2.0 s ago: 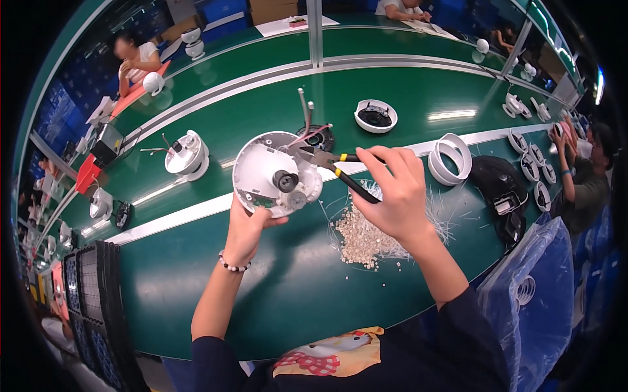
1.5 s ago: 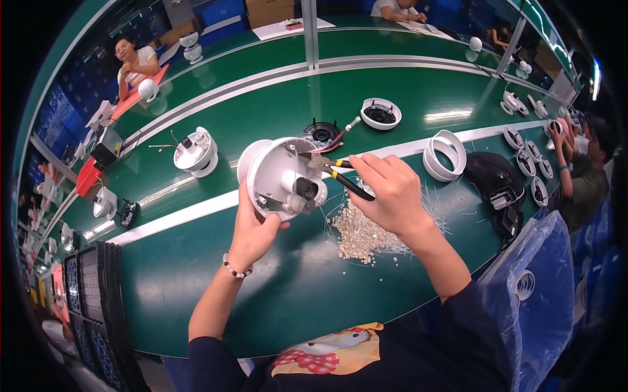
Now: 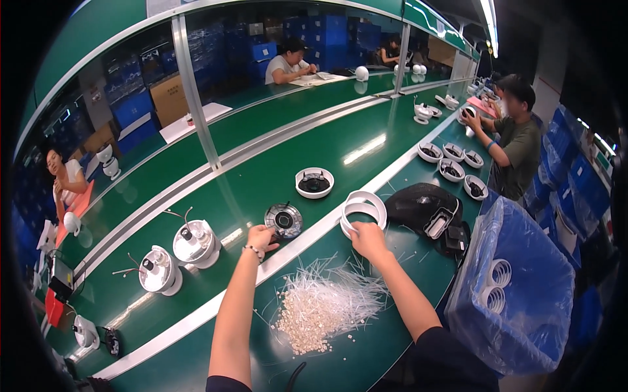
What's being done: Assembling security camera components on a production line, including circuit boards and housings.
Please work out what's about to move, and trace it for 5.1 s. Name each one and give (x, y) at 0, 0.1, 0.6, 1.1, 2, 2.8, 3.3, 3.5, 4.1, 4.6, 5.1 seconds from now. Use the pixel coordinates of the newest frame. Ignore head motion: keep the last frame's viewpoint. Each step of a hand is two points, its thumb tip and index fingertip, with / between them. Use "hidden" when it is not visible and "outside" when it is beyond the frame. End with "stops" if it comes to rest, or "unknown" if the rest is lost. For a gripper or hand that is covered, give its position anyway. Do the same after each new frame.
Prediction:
black disc with circuit board: (284, 220) (279, 223) (193, 313) (151, 367) (162, 359) (204, 380) (196, 379) (200, 377) (193, 372) (205, 373) (198, 288)
white plastic ring cover: (364, 211) (362, 211) (364, 204) outside outside (210, 378) (198, 379) (203, 376) (194, 371) (207, 373) (198, 289)
white plastic ring cover: (363, 216) (360, 216) (356, 212) (281, 278) stops
left hand: (274, 228)/(272, 230) (270, 230)/(271, 232) (201, 330)/(186, 313) (181, 373)/(152, 355) (196, 365)/(165, 348) (201, 358)/(223, 344) (194, 360)/(222, 343) (201, 360)/(225, 342) (191, 357)/(219, 326) (214, 360)/(226, 328) (189, 273)/(202, 271)
right hand: (349, 231)/(353, 227) (350, 227)/(352, 225) (355, 208)/(358, 207) outside outside/(233, 381) outside/(222, 342) outside/(223, 337) outside/(230, 333) (229, 375)/(231, 311) (236, 378)/(239, 327) (285, 295)/(284, 282)

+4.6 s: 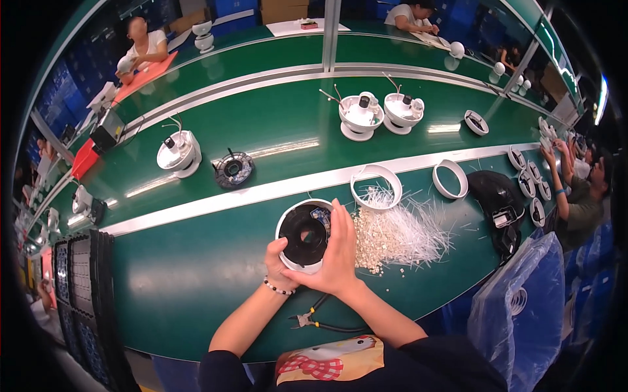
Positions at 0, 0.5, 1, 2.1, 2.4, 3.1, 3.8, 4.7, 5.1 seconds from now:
black disc with circuit board: (306, 235) (316, 151) (345, 126) stops
black disc with circuit board: (234, 170) (234, 170) (234, 170) (269, 181) (299, 209) (268, 214) (256, 219) (260, 218) (292, 213)
white plastic ring cover: (307, 236) (316, 154) (345, 127) stops
white plastic ring cover: (376, 187) (371, 185) (387, 183) (319, 184) (295, 213) (290, 219) (286, 222) (274, 218) (279, 214)
left hand: (279, 236)/(303, 210) (274, 149)/(285, 152) (269, 138)/(263, 120) (279, 207)/(257, 185) (254, 199)/(285, 184) (252, 194)/(286, 182) (243, 198)/(281, 178) (229, 201)/(278, 185) (241, 206)/(273, 186)
right hand: (288, 266)/(335, 208) (365, 204)/(371, 193) (363, 210)/(367, 208) (302, 224)/(349, 159) (285, 248)/(325, 174) (286, 264)/(308, 178) (298, 266)/(294, 176) (286, 265)/(287, 169) (264, 254)/(306, 176)

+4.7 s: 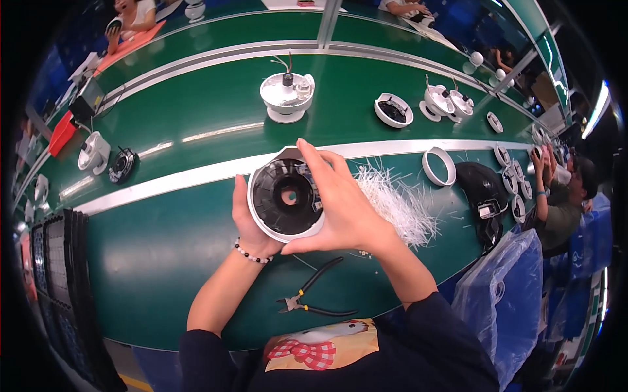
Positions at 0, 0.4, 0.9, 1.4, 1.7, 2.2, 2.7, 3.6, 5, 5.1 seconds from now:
black and yellow cutting pliers: (304, 301) (304, 301) (304, 301) (304, 301) (304, 301) (304, 301) (318, 295) (422, 170) (437, 183) (434, 193)
white camera housing with wires: (286, 96) (286, 96) (286, 96) (286, 96) (286, 96) (286, 96) (286, 96) (327, 134) (410, 90) (417, 92)
black disc with circuit board: (286, 196) (338, 193) (381, 216) (335, 201) (341, 201) (319, 146) (378, 109) stops
white plastic ring cover: (287, 196) (359, 195) (409, 225) (338, 203) (344, 203) (323, 147) (378, 110) stops
left hand: (231, 175)/(288, 160) (246, 181)/(280, 160) (294, 173)/(333, 154) (266, 193)/(302, 170) (281, 193)/(310, 171) (266, 132)/(287, 133) (333, 104)/(334, 97) (329, 163)/(329, 136) (375, 101)/(377, 101) (391, 103)/(394, 105)
right hand: (293, 247)/(306, 142) (269, 234)/(319, 152) (275, 237)/(333, 162) (292, 244)/(332, 155) (294, 242)/(333, 157) (326, 299)/(317, 236) (352, 290)/(331, 273) (425, 200)/(439, 166) (421, 190)/(441, 171) (418, 195)/(439, 177)

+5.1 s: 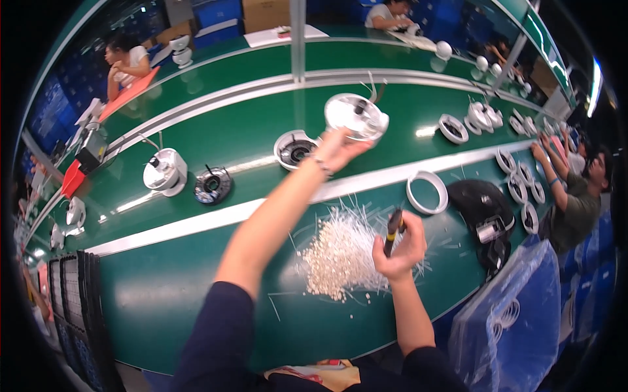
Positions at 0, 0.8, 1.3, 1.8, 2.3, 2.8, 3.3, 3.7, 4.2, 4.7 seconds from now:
black and yellow cutting pliers: (394, 231) (309, 291) (300, 293) (309, 291) (298, 231) (264, 216) (291, 217) (284, 341) stops
white camera housing with wires: (355, 118) (432, 134) stops
white camera housing with wires: (165, 171) (172, 166) (191, 162) (197, 156) (174, 192) (203, 249) (184, 236) (227, 150) (227, 168) (227, 168)
black disc with circuit board: (212, 185) (212, 185) (225, 191) (224, 253) (224, 253) (224, 253) (224, 253) (224, 253) (224, 253) (217, 256)
white plastic ring cover: (427, 192) (427, 192) (427, 192) (427, 192) (427, 192) (427, 192) (427, 192) (427, 192) (427, 192) (413, 200)
left hand: (351, 132)/(359, 132) (192, 168)/(188, 178) (232, 187)/(231, 182) (203, 155)/(215, 163) (199, 209)/(198, 182) (217, 259)/(208, 222) (218, 233)/(193, 194) (229, 153)/(240, 151) (213, 198)/(208, 185) (207, 256)/(199, 244)
right hand: (378, 235)/(399, 212) (315, 293)/(311, 271) (305, 300)/(300, 277) (308, 296)/(303, 272) (314, 254)/(310, 217) (299, 239)/(288, 201) (318, 240)/(312, 211) (309, 347)/(292, 326) (350, 289)/(357, 270) (401, 211)/(407, 211)

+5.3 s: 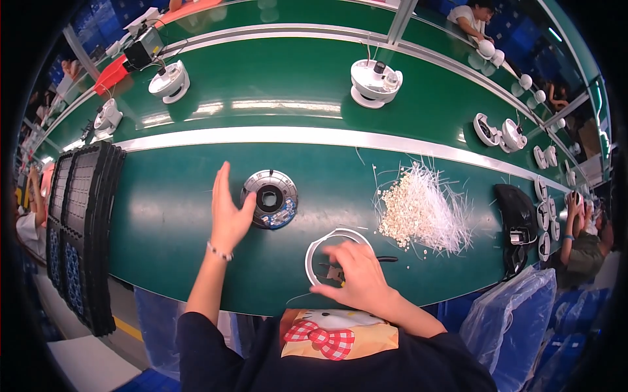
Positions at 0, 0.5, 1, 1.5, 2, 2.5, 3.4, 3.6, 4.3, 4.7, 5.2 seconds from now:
black and yellow cutting pliers: (339, 274) (339, 274) (339, 274) (339, 274) (339, 274) (339, 274) (339, 274) (339, 274) (353, 273) (410, 172) (381, 133)
white camera housing with wires: (169, 81) (169, 81) (169, 81) (169, 81) (169, 81) (169, 81) (169, 81) (169, 81) (246, 63) (315, 72) (345, 119)
black disc with circuit board: (270, 199) (290, 199) (308, 214) (300, 218) (291, 216) (283, 215) (349, 169) (320, 110) (338, 88) stops
white plastic ring cover: (339, 260) (341, 210) (308, 213) (302, 222) (292, 218) (283, 217) (350, 171) (320, 112) (338, 89) stops
left hand: (254, 199)/(230, 167) (278, 194)/(269, 178) (267, 194)/(310, 191) (269, 195)/(302, 186) (248, 197)/(292, 185) (248, 200)/(288, 188) (326, 139)/(346, 146) (305, 92)/(319, 97) (260, 76)/(259, 70) (288, 121)/(282, 90) (304, 167)/(299, 123)
right hand: (322, 286)/(330, 258) (322, 255)/(363, 182) (299, 250)/(337, 170) (293, 262)/(313, 184) (285, 257)/(299, 179) (277, 253)/(295, 180) (354, 220)/(360, 191) (348, 303)/(341, 258) (375, 289)/(371, 264) (421, 200)/(442, 165) (400, 167)/(415, 133)

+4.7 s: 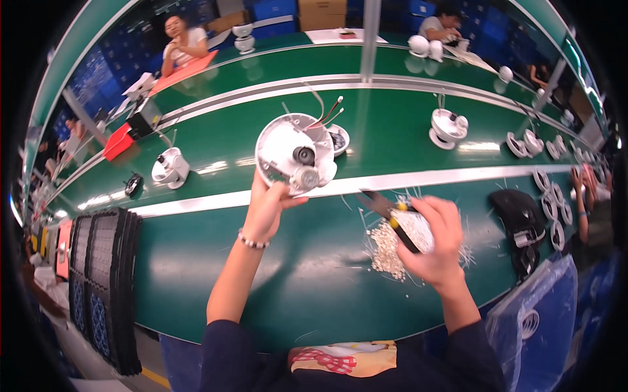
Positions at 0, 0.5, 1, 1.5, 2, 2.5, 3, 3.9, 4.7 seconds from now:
black and yellow cutting pliers: (394, 215) (367, 188) (396, 204) (432, 211) (443, 230) (429, 239) (405, 247) (385, 206) (353, 322)
white camera housing with wires: (295, 154) (320, 195) (364, 195) (402, 189) (384, 171) (314, 153) stops
white camera housing with wires: (171, 168) (171, 168) (171, 168) (171, 168) (171, 168) (171, 168) (246, 159) (357, 219) (279, 151)
left hand: (287, 186)/(278, 158) (305, 225)/(296, 187) (334, 211)/(316, 169) (355, 215)/(351, 168) (356, 187)/(353, 167) (263, 148)/(264, 154) (242, 176)/(241, 160) (326, 239)/(307, 194) (270, 154)/(278, 153)
right hand: (408, 237)/(418, 204) (385, 212)/(392, 181) (387, 224)/(398, 206) (416, 229)/(425, 208) (428, 241)/(441, 220) (424, 248)/(434, 225) (407, 256)/(411, 232) (394, 221)/(396, 196) (364, 331)/(359, 312)

